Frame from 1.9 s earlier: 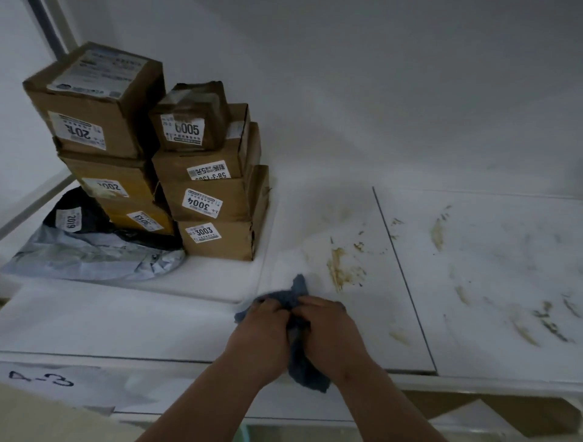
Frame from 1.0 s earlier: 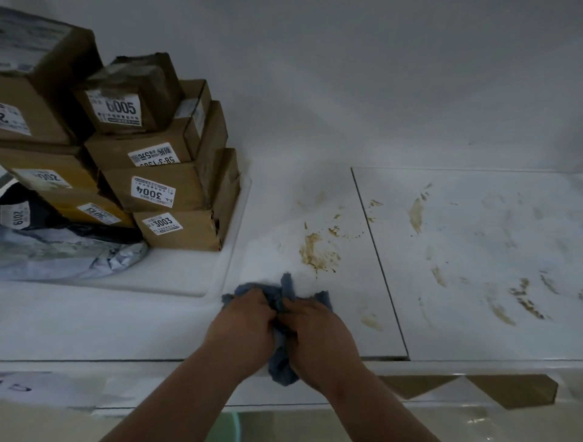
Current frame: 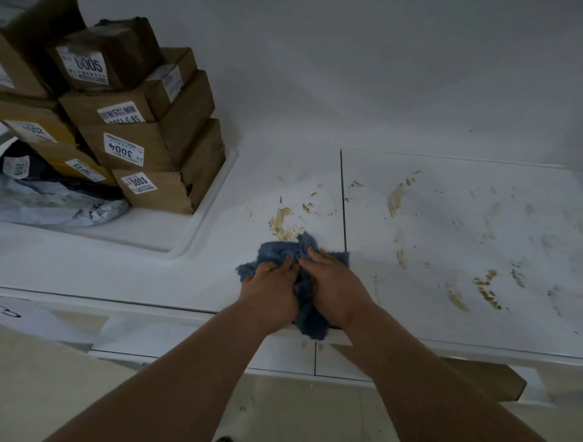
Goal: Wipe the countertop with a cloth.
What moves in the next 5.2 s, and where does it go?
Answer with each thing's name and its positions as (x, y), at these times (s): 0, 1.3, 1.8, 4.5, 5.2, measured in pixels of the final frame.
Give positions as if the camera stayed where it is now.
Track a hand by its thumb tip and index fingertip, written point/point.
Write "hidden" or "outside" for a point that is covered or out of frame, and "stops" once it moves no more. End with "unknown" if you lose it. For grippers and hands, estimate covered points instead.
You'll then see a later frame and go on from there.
blue cloth: (301, 278) (284, 280) (272, 260) (274, 196) (272, 184)
left hand: (296, 289)/(301, 260) (285, 280)/(284, 257) (271, 260)/(271, 240) (266, 196)/(270, 189) (266, 186)/(265, 183)
right hand: (311, 277)/(299, 249) (284, 299)/(285, 282) (275, 279)/(271, 251) (268, 209)/(263, 189) (272, 187)/(265, 176)

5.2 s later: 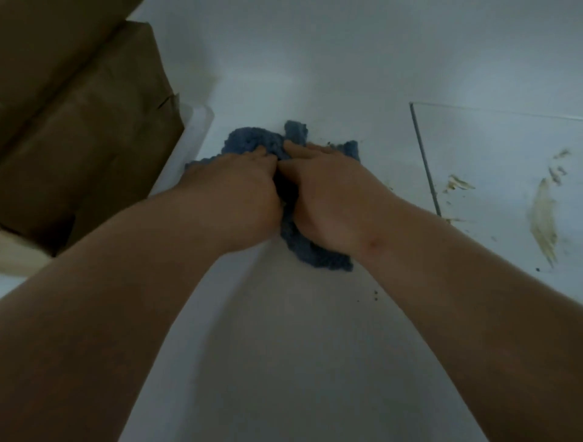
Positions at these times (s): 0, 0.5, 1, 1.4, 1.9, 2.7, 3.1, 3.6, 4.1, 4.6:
blue cloth: (285, 182) (331, 178) (360, 136) (359, 131) (300, 148) (269, 108) (245, 95) (272, 116) (294, 142) (342, 154)
left hand: (273, 187)/(269, 177) (321, 180)/(324, 173) (287, 106)/(302, 112) (308, 99)/(348, 71) (260, 178)/(263, 174) (256, 156)/(253, 155) (253, 148)/(250, 144) (255, 160)/(255, 163) (258, 170)/(260, 175) (292, 194)/(291, 189)
right hand: (287, 191)/(270, 164) (334, 182)/(320, 183) (444, 40)/(421, 54) (400, 67)/(409, 56) (295, 177)/(280, 146) (260, 137)/(239, 133) (244, 106)/(231, 90) (282, 137)/(250, 115) (291, 180)/(263, 148) (335, 197)/(312, 168)

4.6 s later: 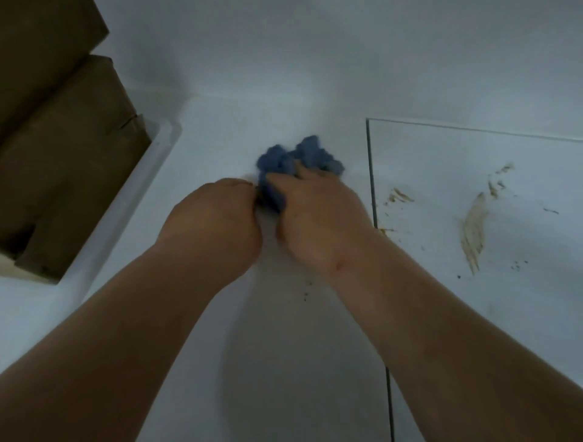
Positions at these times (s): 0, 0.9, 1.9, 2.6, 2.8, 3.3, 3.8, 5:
blue cloth: (291, 169) (324, 182) (276, 309) (335, 320) (271, 348) (322, 377) (344, 421) outside
left hand: (243, 204)/(246, 199) (236, 214)/(246, 190) (220, 315)/(233, 283) (186, 394)/(210, 337) (182, 414)/(207, 355) outside/(203, 388) outside outside
right hand: (284, 207)/(267, 180) (318, 199)/(307, 198) (272, 341)/(248, 301) (341, 355)/(320, 310) (259, 397)/(251, 359) (312, 428)/(295, 404) outside/(330, 412) outside

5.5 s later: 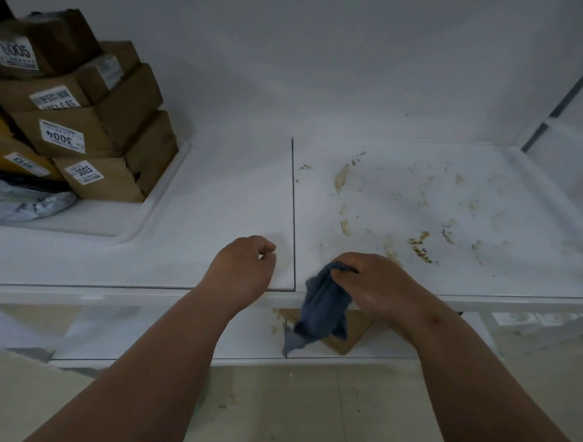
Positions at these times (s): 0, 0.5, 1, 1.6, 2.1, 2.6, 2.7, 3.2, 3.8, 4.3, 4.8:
blue cloth: (321, 305) (358, 298) (345, 296) (345, 256) (332, 251) (328, 234) (319, 240) (343, 252) (343, 279) (333, 270) (332, 237)
left hand: (269, 247)/(273, 239) (315, 283)/(325, 250) (351, 267)/(346, 282) (281, 250)/(287, 244) (281, 254)/(289, 245) (282, 254)/(293, 244) (283, 253)/(293, 244) (282, 251)/(289, 243) (284, 252)/(289, 243) (282, 253)/(288, 241) (278, 248)/(278, 236)
right hand: (331, 267)/(322, 278) (358, 239)/(343, 248) (377, 276)/(367, 251) (340, 265)/(337, 247) (348, 270)/(330, 253) (345, 251)/(328, 237) (332, 264)/(311, 244) (331, 266)/(309, 239) (331, 306)/(304, 270) (331, 295)/(301, 262) (332, 251)/(318, 228)

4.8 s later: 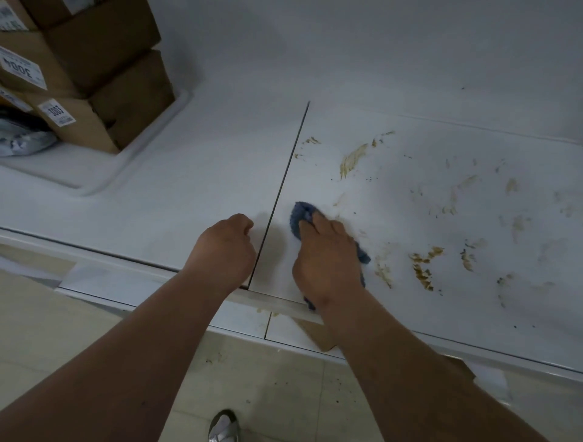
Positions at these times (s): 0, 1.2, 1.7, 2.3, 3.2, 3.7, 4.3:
blue cloth: (314, 232) (300, 211) (306, 196) (303, 184) (326, 146) (332, 146) (314, 150)
left hand: (240, 235)/(249, 220) (261, 186)/(267, 181) (272, 170)/(279, 164) (270, 157)/(277, 152) (282, 148)/(292, 139) (287, 147)/(293, 143) (289, 140)/(296, 138)
right hand: (309, 250)/(301, 218) (279, 214)/(271, 199) (288, 191)/(283, 183) (279, 179)/(274, 169) (330, 151)/(327, 154) (335, 151)/(333, 147) (301, 156)/(296, 144)

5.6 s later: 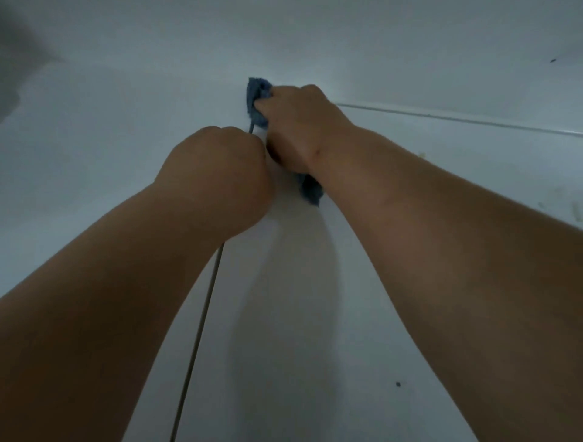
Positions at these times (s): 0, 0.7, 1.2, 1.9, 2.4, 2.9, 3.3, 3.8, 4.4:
blue cloth: (273, 123) (387, 153) (388, 168) (440, 190) (427, 190) (419, 203) (407, 226) (423, 218) (424, 242)
left hand: (248, 155)/(251, 159) (284, 158)/(292, 155) (306, 162)/(308, 164) (329, 182)/(328, 178) (345, 190)/(345, 180) (349, 189)/(346, 181) (338, 194)/(340, 188) (341, 209)/(351, 180) (344, 233)/(351, 222)
right hand: (273, 129)/(271, 140) (392, 121)/(382, 121) (385, 134)/(371, 136) (452, 162)/(428, 152) (435, 159)/(417, 146) (432, 179)/(405, 165) (374, 213)/(347, 194) (435, 214)/(408, 189) (435, 243)/(408, 206)

